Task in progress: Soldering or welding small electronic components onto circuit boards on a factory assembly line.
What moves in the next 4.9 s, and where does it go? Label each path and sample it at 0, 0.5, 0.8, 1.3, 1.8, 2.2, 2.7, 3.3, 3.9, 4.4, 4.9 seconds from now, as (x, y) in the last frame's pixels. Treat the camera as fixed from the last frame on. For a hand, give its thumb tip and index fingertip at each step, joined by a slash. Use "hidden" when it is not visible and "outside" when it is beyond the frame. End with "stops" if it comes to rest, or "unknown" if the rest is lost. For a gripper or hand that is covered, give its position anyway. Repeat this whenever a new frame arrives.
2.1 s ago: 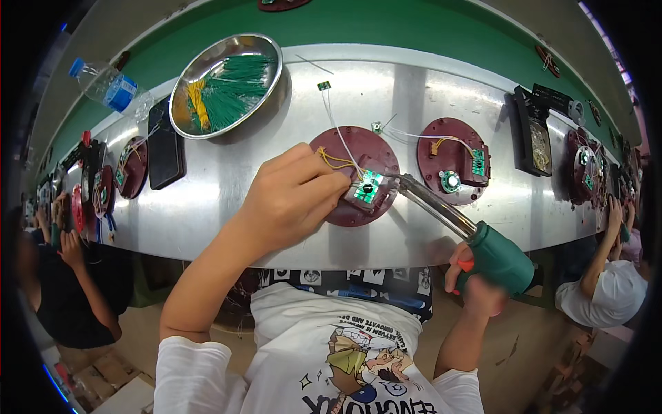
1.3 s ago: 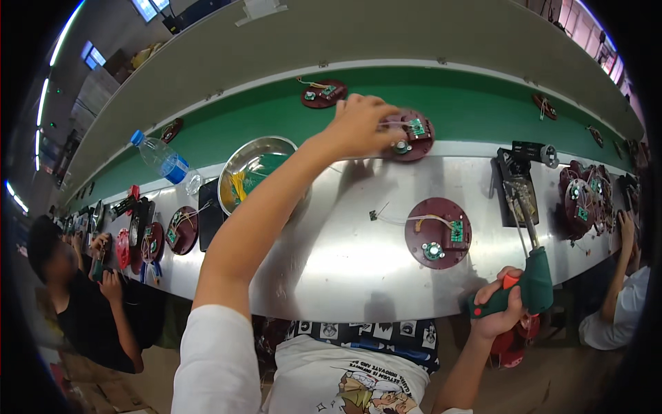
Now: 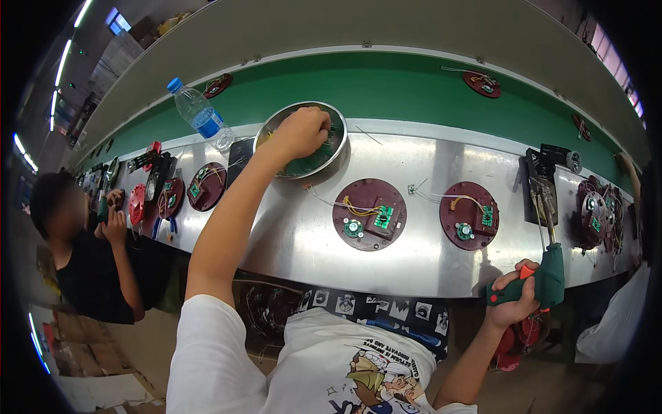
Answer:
green soldering gun: (549, 273) (543, 273) (481, 290) (466, 292) (467, 286) (487, 282) (473, 290) (474, 283) (514, 284) (562, 274) (562, 276)
maroon disc with circuit board: (369, 214) (369, 214) (373, 215) (373, 217) (373, 217) (373, 216) (373, 215) (372, 215) (372, 211) (409, 158) (434, 82)
maroon disc with circuit board: (469, 215) (469, 215) (469, 215) (469, 215) (469, 215) (469, 215) (469, 215) (469, 215) (469, 215) (469, 215) (446, 226)
left hand: (321, 131)/(325, 128) (341, 146)/(344, 141) (365, 221)/(365, 213) stops
right hand: (533, 279)/(528, 262) (527, 284)/(521, 265) (457, 307)/(459, 276) (440, 310)/(442, 298) (449, 302)/(446, 285) (464, 304)/(460, 283) (444, 305)/(447, 282) (451, 303)/(448, 282) (491, 301)/(487, 279) (549, 280)/(540, 262) (547, 283)/(540, 266)

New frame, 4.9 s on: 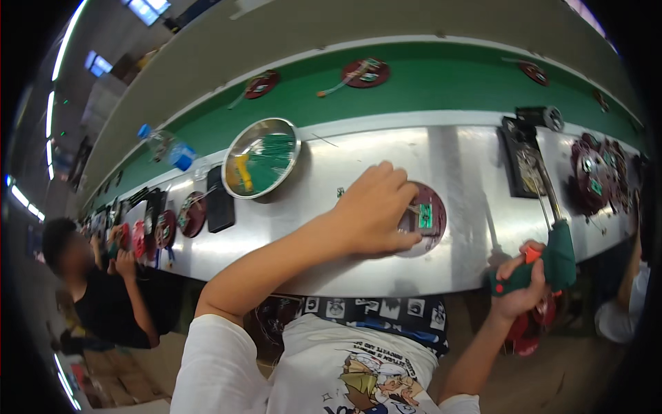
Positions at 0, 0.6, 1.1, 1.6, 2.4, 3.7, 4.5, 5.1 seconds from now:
green soldering gun: (559, 252) (554, 245) (555, 247) (513, 272) (488, 275) (496, 278) (504, 273) (513, 267)
maroon disc with circuit board: (412, 218) (382, 219) (382, 219) (382, 219) (382, 218) (379, 215) stops
left hand: (412, 235)/(411, 197) (273, 159)/(276, 157) (285, 159)/(285, 155) (373, 222)/(376, 215) stops
right hand: (542, 261)/(532, 244) (537, 253)/(530, 235) (539, 257)/(531, 239) (490, 294)/(489, 261) (466, 302)/(466, 266) (472, 301)/(474, 265) (482, 296)/(480, 268) (491, 289)/(485, 263)

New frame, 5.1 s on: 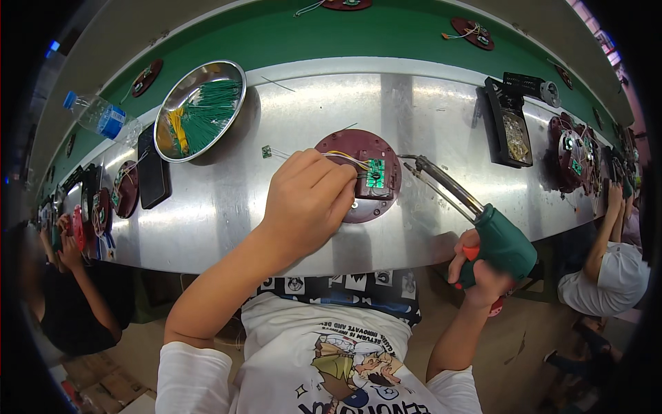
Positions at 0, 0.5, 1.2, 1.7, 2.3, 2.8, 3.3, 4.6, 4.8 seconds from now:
green soldering gun: (503, 241) (538, 225) (539, 249) (543, 247) (543, 229) (544, 226) (545, 231) (541, 222) (537, 222)
maroon disc with circuit board: (356, 175) (368, 171) (369, 15) (388, 14) stops
maroon disc with circuit board: (346, 3) (346, 3) (346, 3) (412, 11) (324, 154) (333, 167) stops
left hand: (348, 182)/(351, 176) (346, 184)/(349, 179) (358, 19)/(342, 12) (438, 9)/(413, 0) (344, 170)/(331, 127) (222, 101)/(220, 100) (227, 100)/(225, 101) (217, 92)/(218, 88) (216, 92)/(215, 87)
right hand: (481, 264)/(471, 234) (518, 234)/(508, 213) (524, 251)/(516, 227) (528, 248)/(523, 224) (528, 230)/(519, 213) (529, 226)/(520, 210) (527, 231)/(519, 215) (524, 228)/(517, 208) (518, 231)/(512, 209)

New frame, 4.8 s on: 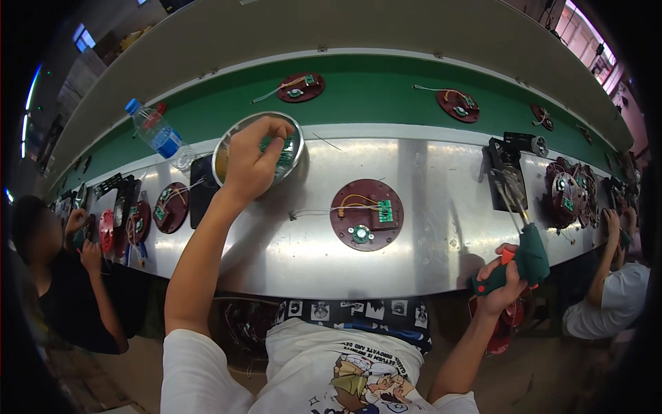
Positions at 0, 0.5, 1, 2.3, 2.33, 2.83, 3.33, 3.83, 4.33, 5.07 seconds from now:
green soldering gun: (531, 253) (468, 280) (467, 276) (474, 275) (473, 275) (473, 276) (471, 273) (489, 266) (498, 259) (539, 258)
maroon disc with circuit board: (366, 214) (366, 216) (367, 216) (364, 212) (364, 212) (364, 213) (366, 213) (365, 214) (368, 212) (381, 86)
short green wire: (279, 138) (372, 211) (373, 213) (370, 207) (370, 208) (373, 214) (377, 216) (376, 215) (374, 212) hidden
left hand: (281, 141)/(281, 137) (363, 223)/(363, 217) (364, 218)/(366, 214) (358, 210)/(365, 200) (359, 212)/(367, 202) (360, 229)/(366, 218) (364, 226)/(371, 216) (365, 226)/(369, 217) (365, 223)/(368, 215) (391, 74)/(371, 63)
right hand: (514, 262)/(510, 246) (443, 300)/(446, 266) (445, 297)/(444, 267) (450, 296)/(452, 262) (449, 297)/(451, 262) (449, 298)/(448, 268) (451, 296)/(446, 270) (470, 286)/(461, 267) (480, 278)/(473, 257) (520, 265)/(515, 250)

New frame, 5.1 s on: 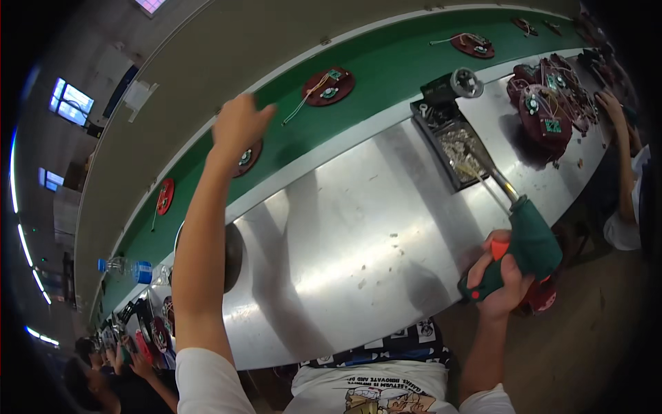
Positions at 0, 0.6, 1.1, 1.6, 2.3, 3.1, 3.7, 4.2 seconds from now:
green soldering gun: (533, 236) (535, 228) (531, 224) (532, 219) (431, 295) (413, 298) (422, 291) (416, 300)
maroon disc with circuit board: (328, 86) (349, 187) (305, 259) (305, 259) (299, 263) (301, 263) (297, 266) (292, 269)
short green wire: hidden hidden hidden hidden (284, 268) (298, 265) stops
left hand: (274, 108)/(253, 108) (351, 198)/(329, 177) (212, 239)/(214, 228) (218, 224)/(216, 223) (283, 277)/(280, 273) (296, 274)/(290, 271) (298, 272)/(293, 272) (296, 277)/(292, 270)
right hand: (507, 258)/(498, 236) (517, 246)/(505, 229) (515, 238)/(502, 227) (515, 235)/(504, 220) (408, 324)/(406, 285) (396, 331)/(392, 290) (401, 323)/(402, 275) (397, 330)/(396, 289)

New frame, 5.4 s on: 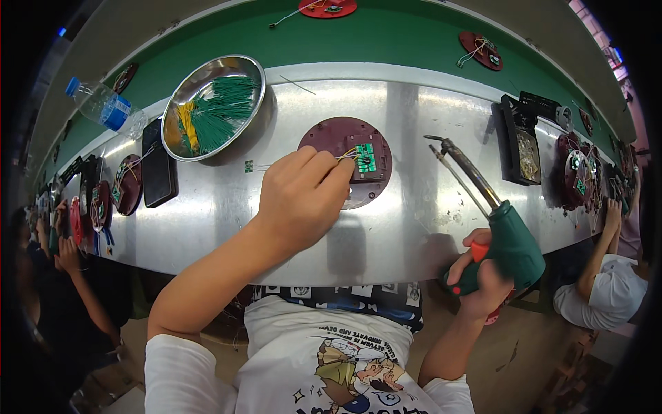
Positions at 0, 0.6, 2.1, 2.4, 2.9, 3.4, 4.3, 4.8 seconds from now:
green soldering gun: (513, 242) (537, 252) (532, 240) (519, 232) (536, 234) (524, 237) (539, 201) (493, 245)
maroon disc with circuit board: (344, 162) (419, 72) (482, 52) stops
cardboard box of maroon discs: (213, 315) (213, 315) (213, 315) (213, 315) (213, 315) (213, 315) (249, 286) (235, 297)
short green wire: hidden hidden hidden (228, 83) (193, 141) (165, 213) (252, 332) hidden
left hand: (339, 178)/(347, 165) (416, 67)/(408, 32) (243, 105)/(241, 106) (224, 83)/(224, 77) (175, 124)/(178, 112) (173, 213)/(169, 208) (256, 332)/(255, 337) (216, 322)/(213, 321)
right hand: (488, 261)/(485, 227) (521, 256)/(510, 235) (510, 242)/(504, 225) (501, 244)/(492, 223) (521, 247)/(508, 222) (508, 256)/(493, 228) (528, 215)/(511, 194) (469, 265)/(478, 224)

